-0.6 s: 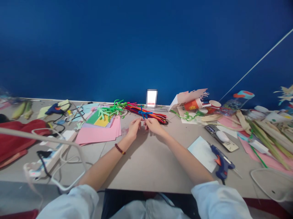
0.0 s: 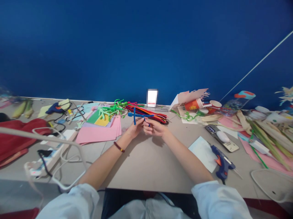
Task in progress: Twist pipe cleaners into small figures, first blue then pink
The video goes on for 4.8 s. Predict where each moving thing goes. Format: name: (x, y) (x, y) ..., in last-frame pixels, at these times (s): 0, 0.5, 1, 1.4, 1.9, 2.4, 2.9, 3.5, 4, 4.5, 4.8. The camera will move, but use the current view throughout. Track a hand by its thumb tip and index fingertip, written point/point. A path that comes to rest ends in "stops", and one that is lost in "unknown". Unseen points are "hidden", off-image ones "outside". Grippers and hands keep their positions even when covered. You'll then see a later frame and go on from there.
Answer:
left hand: (144, 119)/(145, 121) (146, 120)/(143, 123) (144, 118)/(142, 120) (144, 118)/(143, 120) (145, 118)/(143, 120) (145, 118)/(143, 120) (144, 118)/(143, 121) (144, 117)/(142, 121) (141, 116)/(142, 114) (139, 115)/(138, 116) (139, 115)/(138, 116)
right hand: (144, 120)/(148, 125) (144, 124)/(145, 130) (143, 121)/(143, 127) (145, 121)/(144, 124) (144, 121)/(144, 124) (145, 121)/(144, 123) (144, 121)/(144, 124) (142, 120)/(143, 124) (142, 119)/(143, 123) (142, 123)/(142, 121) (143, 122)/(143, 119)

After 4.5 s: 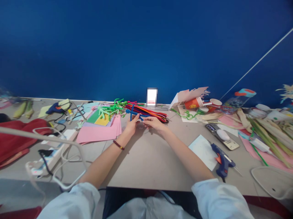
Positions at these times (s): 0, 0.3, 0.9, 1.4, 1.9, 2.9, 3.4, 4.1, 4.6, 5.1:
blue pipe cleaner figure: (136, 114) (136, 114) (136, 113) (139, 114) (140, 114) (141, 115) (140, 114) (142, 115) stops
left hand: (139, 114)/(138, 116) (139, 114)/(138, 115) (139, 114)/(140, 113) (141, 115)/(141, 114) (141, 115)/(140, 117) (143, 116)/(141, 117) (142, 116)/(141, 116) (144, 117)/(142, 117) stops
right hand: (142, 122)/(142, 121) (143, 121)/(143, 119) (142, 121)/(143, 120) (145, 117)/(144, 116) stops

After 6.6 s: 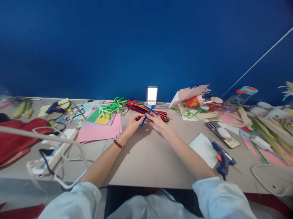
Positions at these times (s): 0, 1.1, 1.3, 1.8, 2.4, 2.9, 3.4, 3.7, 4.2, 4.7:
blue pipe cleaner figure: (147, 114) (147, 113) (149, 114) (148, 113) (150, 111) (153, 109) (151, 111) (152, 113) stops
right hand: (146, 115)/(148, 114) (147, 115)/(146, 113) (147, 117)/(147, 115) (145, 117)/(146, 115) (149, 113)/(148, 112) (152, 110)/(152, 109) (149, 114)/(148, 112) (147, 116)/(147, 115) (145, 117)/(148, 117) (147, 116)/(147, 116)

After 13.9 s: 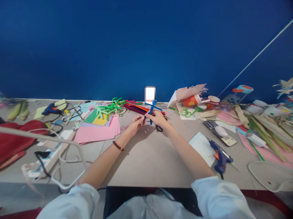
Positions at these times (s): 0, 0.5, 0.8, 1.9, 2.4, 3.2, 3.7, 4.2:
blue pipe cleaner figure: (151, 111) (151, 112) (150, 113) (150, 112) (149, 113) (150, 112) (146, 113) (141, 113)
left hand: (145, 117)/(144, 119) (146, 120)/(147, 122) (146, 118)/(148, 121) (149, 121)/(148, 118) (150, 122)/(149, 120) (148, 119)/(148, 119) (147, 119)/(145, 119) (144, 116)/(143, 116)

